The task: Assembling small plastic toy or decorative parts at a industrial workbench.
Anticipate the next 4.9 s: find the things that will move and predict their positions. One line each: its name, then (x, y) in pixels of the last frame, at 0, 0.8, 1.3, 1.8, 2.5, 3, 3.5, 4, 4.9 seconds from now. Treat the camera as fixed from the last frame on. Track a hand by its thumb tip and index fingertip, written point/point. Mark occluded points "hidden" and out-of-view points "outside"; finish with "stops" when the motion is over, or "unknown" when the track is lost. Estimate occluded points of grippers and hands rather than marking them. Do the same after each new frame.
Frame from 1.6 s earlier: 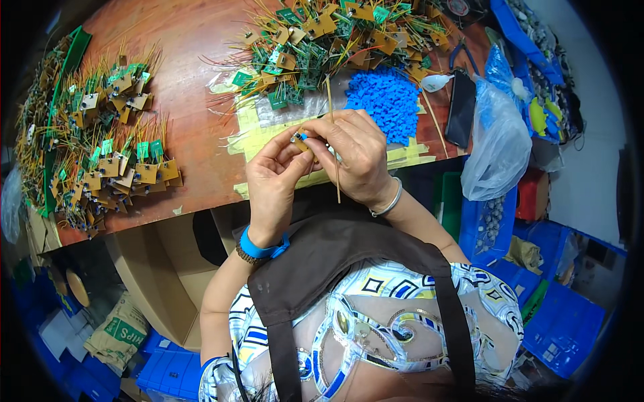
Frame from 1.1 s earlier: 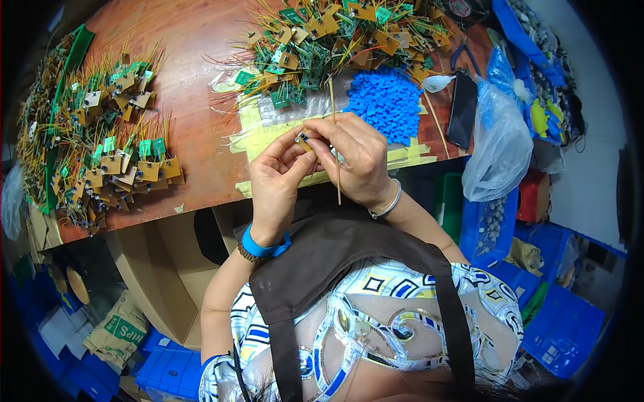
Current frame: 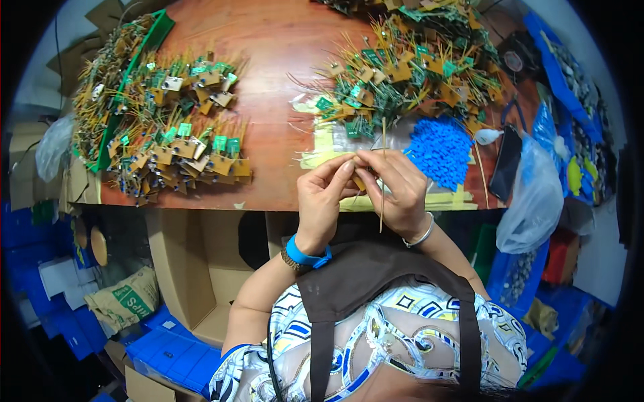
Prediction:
thin wooden stick: (382, 176) (432, 184) (427, 187) (411, 186) (405, 189) (398, 184) (394, 189) (421, 163) (390, 173)
brown circuit board with wires: (357, 179) (218, 85) hidden hidden hidden hidden hidden hidden hidden
brown circuit board with wires: hidden hidden hidden (300, 117) (350, 160) (364, 161) (365, 161) (350, 157) (363, 167)
small blue plastic cap: hidden hidden hidden hidden hidden hidden hidden (400, 154) (381, 163)
left hand: (349, 162)/(357, 154) (232, 77)/(227, 74) (363, 141)/(370, 119) (299, 126)/(295, 100) (342, 157)/(339, 143) (359, 170)/(354, 147) (358, 170)/(353, 147) (347, 166)/(339, 143) (365, 178)/(361, 153)
right hand: (370, 168)/(368, 151) (408, 173)/(414, 157) (408, 177)/(413, 163) (409, 171)/(387, 171) (414, 179)/(383, 178) (401, 172)/(376, 174) (383, 181)/(376, 177) (407, 161)/(410, 151) (373, 171)/(376, 162)

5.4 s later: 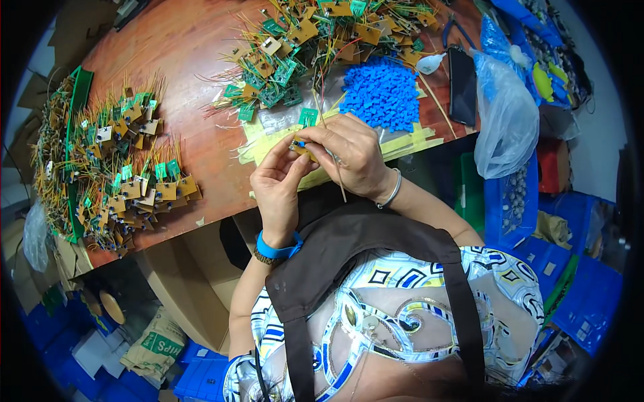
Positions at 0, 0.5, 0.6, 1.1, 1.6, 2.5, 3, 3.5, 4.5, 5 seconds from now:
thin wooden stick: (330, 149) (329, 147) (330, 147) (323, 154) (362, 144) (361, 147) (353, 152) (329, 154) (345, 164) (355, 99)
brown circuit board with wires: (303, 149) (303, 150) (303, 148) (297, 154) (119, 129) hidden hidden hidden hidden hidden
brown circuit board with wires: hidden hidden hidden hidden hidden (229, 125) (252, 140) (290, 141) (286, 143) (280, 145)
brown circuit board with wires: hidden hidden hidden hidden hidden (217, 101) (222, 122) (227, 143) stops
left hand: (307, 155)/(296, 132) (309, 158)/(300, 133) (307, 157)/(299, 133) (287, 147)/(296, 137) (103, 122)/(105, 123) (229, 133)/(214, 113) (242, 139)/(242, 130) (288, 154)/(278, 133) (286, 155)/(274, 136) (279, 157)/(264, 138)
right hand: (313, 146)/(306, 133) (313, 146)/(307, 134) (313, 145)/(307, 133) (307, 149)/(299, 138) (339, 140)/(337, 125) (349, 130)/(330, 133) (331, 135)/(327, 141) (318, 142)/(308, 153) (318, 154)/(313, 154) (343, 116)/(343, 104)

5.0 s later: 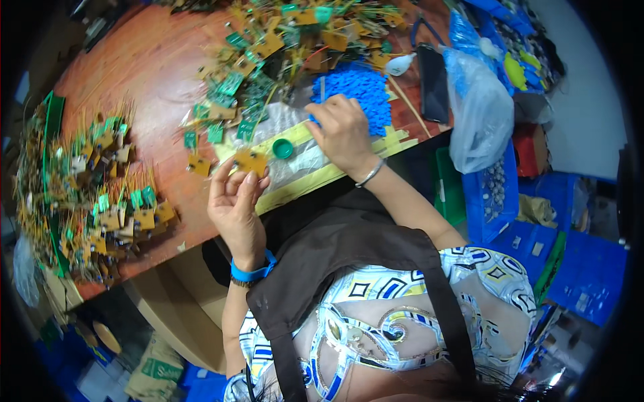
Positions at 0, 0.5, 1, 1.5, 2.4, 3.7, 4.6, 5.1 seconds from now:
thin wooden stick: (323, 107) (306, 97) (312, 173) (294, 162) (299, 168) (323, 160) (313, 168) (306, 172)
brown circuit board with wires: (251, 163) (241, 157) (263, 165) (262, 169) (268, 170) hidden hidden hidden
brown circuit board with wires: (199, 165) (199, 165) (199, 165) (199, 165) (199, 165) (198, 160) (262, 160) (269, 160)
left hand: (251, 175)/(234, 157) (245, 166)/(228, 147) (264, 174)/(250, 148) (272, 179)/(258, 154) (275, 177)/(263, 152) (204, 164)/(187, 160) (253, 167)/(246, 150) (267, 171)/(255, 148)
right hand: (312, 126)/(311, 113) (302, 119)/(304, 119) (279, 167)/(278, 157) (272, 164)/(267, 152) (276, 164)/(274, 153) (316, 147)/(291, 143) (309, 154)/(286, 166) (294, 161)/(281, 166)

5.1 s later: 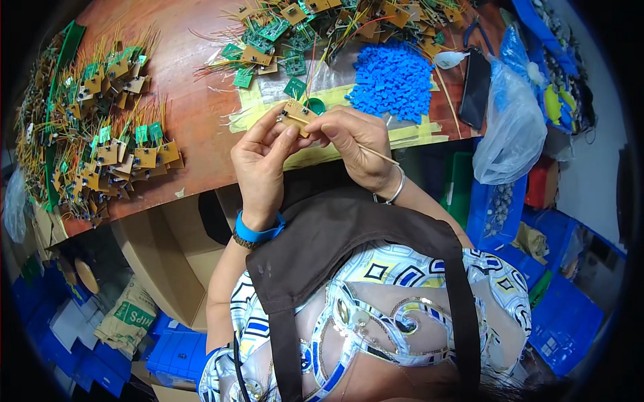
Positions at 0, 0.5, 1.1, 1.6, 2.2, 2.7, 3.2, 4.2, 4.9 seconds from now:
thin wooden stick: (340, 139) (382, 93) (362, 115) (334, 141) (339, 125) (338, 127) (338, 127) (361, 119) (366, 134)
brown circuit board with wires: (297, 118) (288, 115) (300, 118) (305, 121) (310, 127) (309, 129) (312, 135) (104, 80) hidden
small blue plastic cap: hidden hidden (328, 105) (318, 111) (306, 118) (304, 121) hidden hidden hidden
left hand: (295, 128)/(286, 101) (285, 126)/(276, 101) (297, 127)/(287, 103) (307, 130)/(299, 104) (307, 130)/(304, 108) unknown
right hand: (331, 124)/(313, 127) (366, 90)/(365, 81) (335, 106)/(336, 96) (317, 130)/(311, 113) (317, 121)/(317, 106) (315, 123)/(314, 109) (315, 124)/(311, 107) (335, 115)/(335, 98) (345, 118)/(330, 104)

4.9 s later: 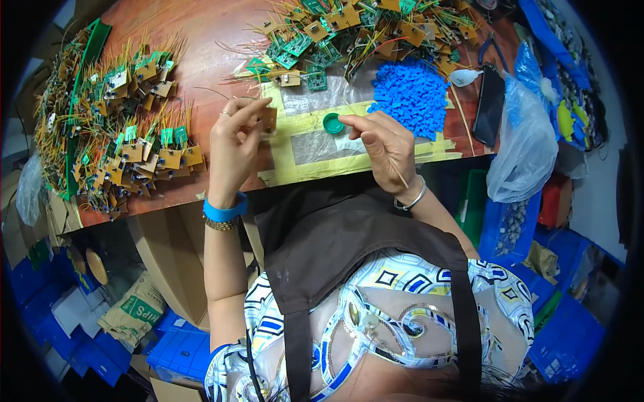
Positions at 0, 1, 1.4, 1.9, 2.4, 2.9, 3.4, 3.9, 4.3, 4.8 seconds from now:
thin wooden stick: (380, 149) (373, 142) (365, 153) (359, 154) (358, 158) (416, 99) (380, 112) (376, 125) (374, 161) (362, 146)
brown circuit board with wires: (265, 119) (250, 118) (317, 129) (319, 129) (320, 130) (317, 143) (321, 155) (328, 155) (335, 154) (333, 147)
left hand: (259, 124)/(266, 98) (247, 124)/(236, 104) (314, 137)/(308, 110) (319, 143)/(309, 112) (319, 142)/(311, 113) (317, 151)/(312, 125) (324, 165)/(322, 135) (330, 163)/(329, 135) (337, 157)/(337, 133) (338, 152)/(336, 130)
right hand: (361, 133)/(347, 119) (367, 126)/(352, 135) (373, 146)/(338, 145) (349, 147)/(335, 144) (337, 151)/(336, 148) (403, 105)/(392, 100) (373, 107)/(371, 99) (364, 123)/(363, 114) (346, 152)/(345, 136) (343, 145)/(342, 128)

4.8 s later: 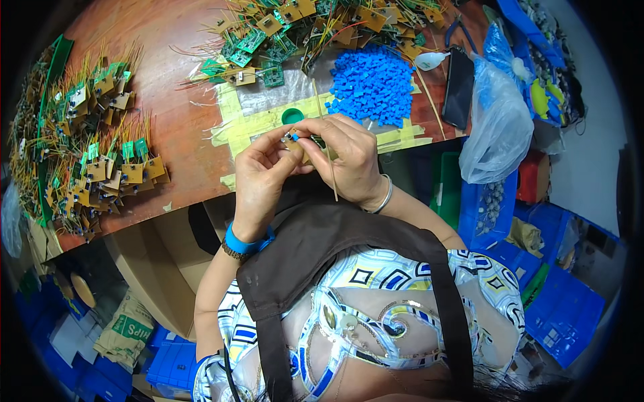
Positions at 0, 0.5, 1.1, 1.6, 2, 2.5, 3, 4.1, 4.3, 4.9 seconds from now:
thin wooden stick: (326, 141) (325, 141) (325, 141) (355, 132) (349, 130) (351, 136) (341, 138) (324, 140) (324, 146) (347, 111)
brown circuit board with wires: (296, 145) (295, 146) (298, 154) (64, 113) hidden hidden hidden hidden hidden hidden
brown circuit board with wires: (243, 75) (243, 75) (243, 75) (243, 75) (243, 75) (224, 81) (214, 87) (280, 122) (279, 121) (265, 124)
left hand: (301, 149)/(298, 126) (302, 149)/(301, 126) (290, 137)/(302, 130) (56, 109)/(60, 106) (197, 79)/(184, 72) (231, 95)/(219, 77) (230, 115)/(227, 85) (275, 133)/(269, 111) (274, 131)/(267, 109) (262, 134)/(254, 114)
right hand: (306, 141)/(303, 123) (305, 139)/(303, 124) (306, 142)/(302, 129) (328, 126)/(326, 111) (322, 127)/(319, 114) (325, 131)/(321, 121) (331, 125)/(310, 123) (322, 126)/(296, 132) (306, 136)/(296, 135) (333, 110)/(335, 97)

